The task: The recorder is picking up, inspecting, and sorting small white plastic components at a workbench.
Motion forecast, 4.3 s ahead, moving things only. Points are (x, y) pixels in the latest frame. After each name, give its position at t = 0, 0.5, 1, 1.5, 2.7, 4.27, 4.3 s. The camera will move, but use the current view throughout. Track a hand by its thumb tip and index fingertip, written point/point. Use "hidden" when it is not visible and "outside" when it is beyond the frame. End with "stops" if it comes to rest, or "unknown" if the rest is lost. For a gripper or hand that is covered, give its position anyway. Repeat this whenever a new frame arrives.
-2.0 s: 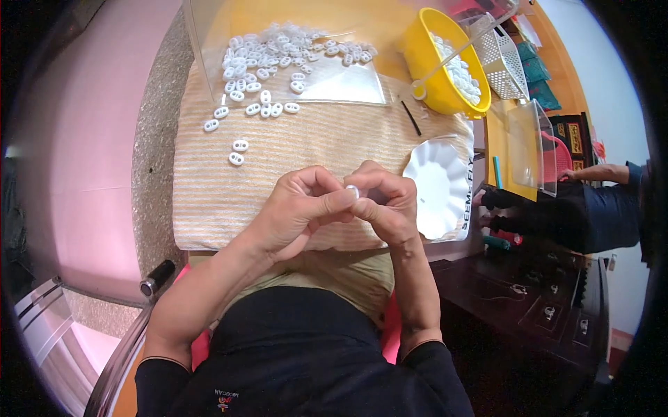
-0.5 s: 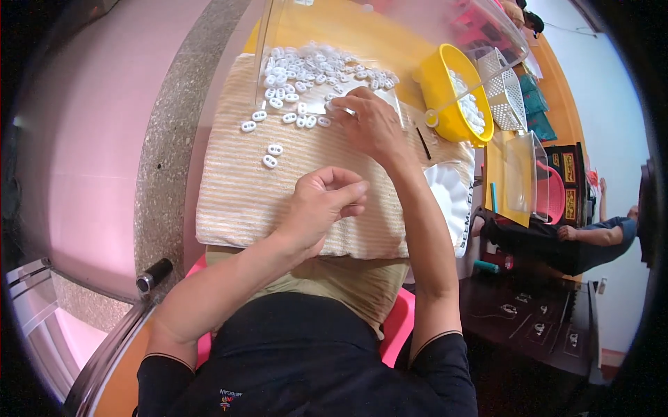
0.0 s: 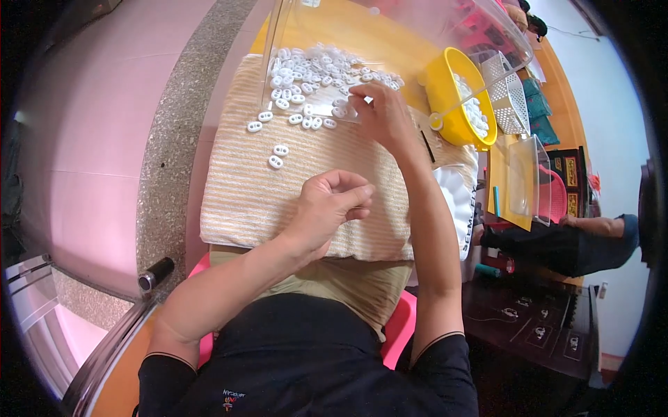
left hand: (370, 188)/(366, 185) (367, 186)/(365, 184) (363, 181)/(361, 179) (356, 169)/(355, 163) (380, 208)/(378, 199) (370, 203)/(371, 196) (370, 203)/(371, 197)
right hand: (356, 102)/(353, 95) (349, 96)/(350, 93) (353, 103)/(358, 97) (366, 169)/(356, 164) (436, 220)/(435, 215) (382, 203)/(379, 198) (382, 203)/(378, 198)

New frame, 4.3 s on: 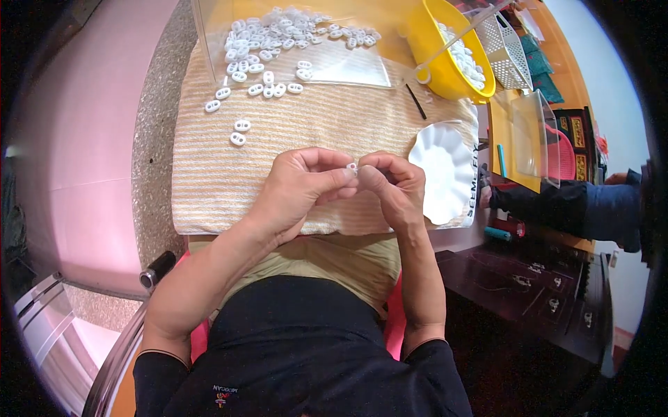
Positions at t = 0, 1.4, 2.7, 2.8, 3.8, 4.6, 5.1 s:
small translucent plastic insert: (352, 168) (356, 173) (357, 174) (357, 174) (333, 137) stops
white oval two-hole shell: (304, 65) (304, 65) (304, 65) (304, 65) (304, 65) (329, 68) (330, 62)
white oval two-hole shell: (304, 74) (304, 74) (304, 74) (304, 74) (305, 76) (333, 78) hidden
left hand: (347, 171)/(350, 164) (351, 176)/(353, 168) (356, 178)/(358, 173) (355, 178)/(357, 172) (326, 140)/(329, 131) stops
right hand: (364, 169)/(360, 165) (367, 175)/(363, 170) (365, 173)/(359, 174) (365, 173)/(360, 174) (322, 86)/(314, 74) (338, 83)/(334, 70) (309, 101)/(304, 89)

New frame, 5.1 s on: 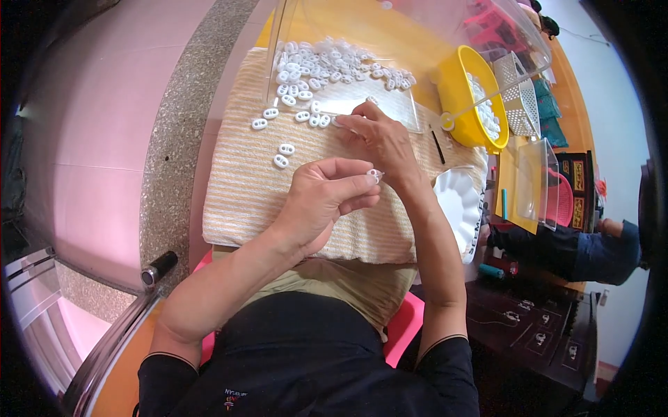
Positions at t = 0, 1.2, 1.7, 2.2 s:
right hand: (348, 135)/(344, 122) (336, 137)/(341, 128) (332, 131)/(335, 120) (329, 136)/(332, 128)

